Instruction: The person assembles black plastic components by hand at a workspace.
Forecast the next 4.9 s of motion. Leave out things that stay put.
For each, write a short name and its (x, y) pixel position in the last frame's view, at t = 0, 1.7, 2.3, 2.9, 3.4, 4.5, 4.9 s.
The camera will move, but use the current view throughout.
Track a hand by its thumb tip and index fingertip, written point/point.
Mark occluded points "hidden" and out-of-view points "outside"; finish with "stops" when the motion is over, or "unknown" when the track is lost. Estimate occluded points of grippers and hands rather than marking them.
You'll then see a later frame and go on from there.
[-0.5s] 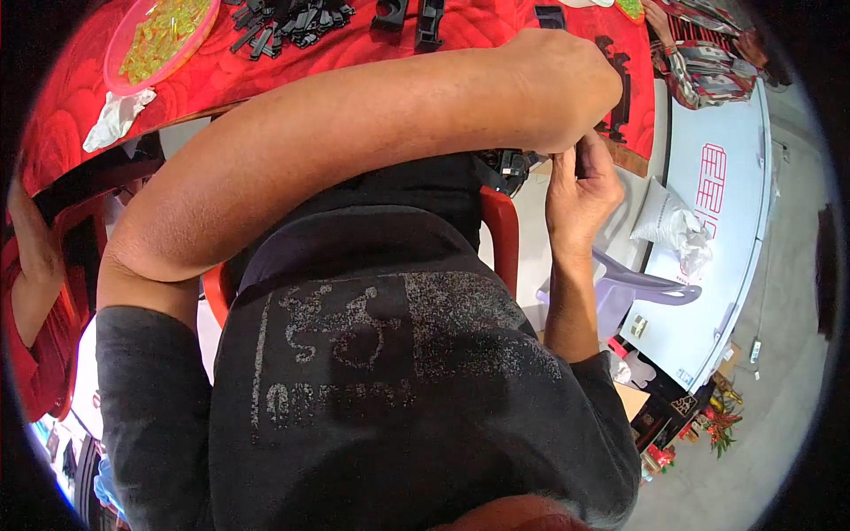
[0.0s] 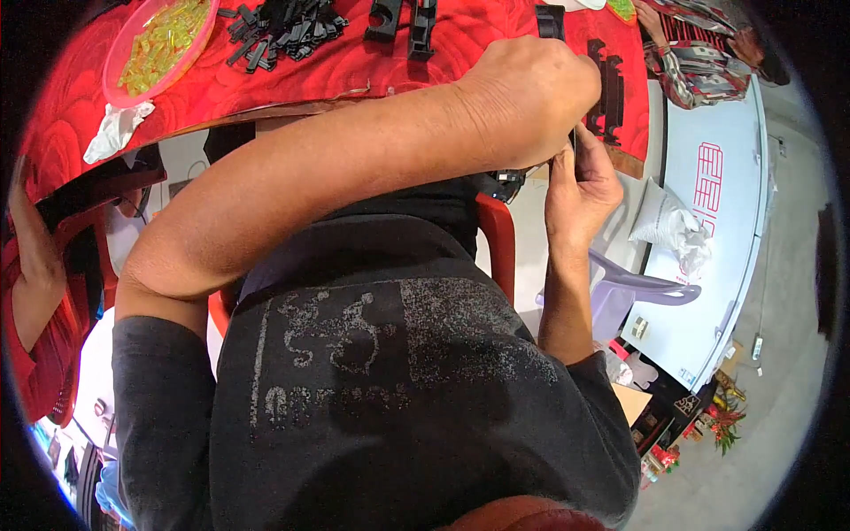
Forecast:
long black plastic housing: (572, 141) (561, 147) (559, 154) (548, 143) (551, 132) (566, 145) (552, 133)
left hand: (555, 117)/(555, 97) (545, 115)/(544, 101) (552, 120)/(555, 102) (543, 91)/(524, 79) (551, 80)/(523, 72) (563, 107)/(556, 88) (536, 92)/(528, 79)
right hand: (558, 134)/(568, 114) (550, 145)/(561, 121) (552, 143)/(561, 118) (547, 143)/(554, 118) (546, 130)/(552, 105) (555, 133)/(563, 111) (541, 133)/(553, 105)

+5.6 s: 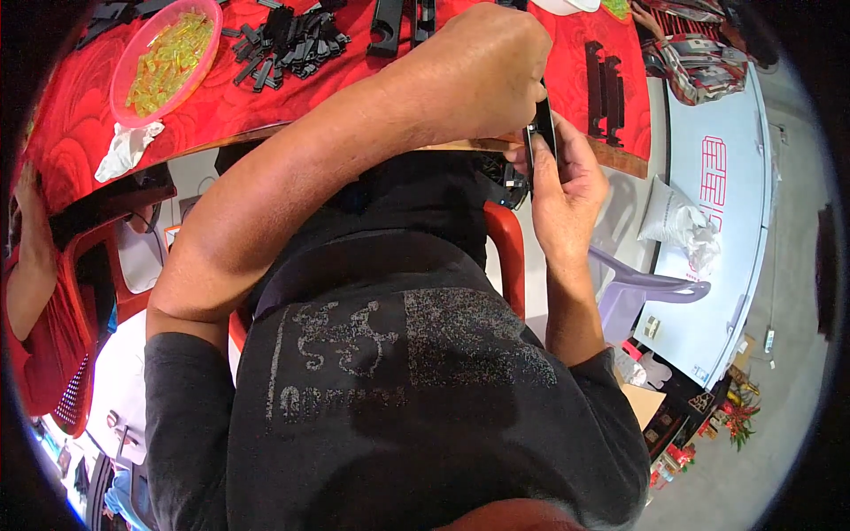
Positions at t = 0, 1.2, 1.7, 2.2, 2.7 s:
left hand: (535, 88)/(505, 82) (517, 96)/(496, 94) (519, 99)/(498, 95) (519, 106)/(503, 99) (520, 108)/(513, 98)

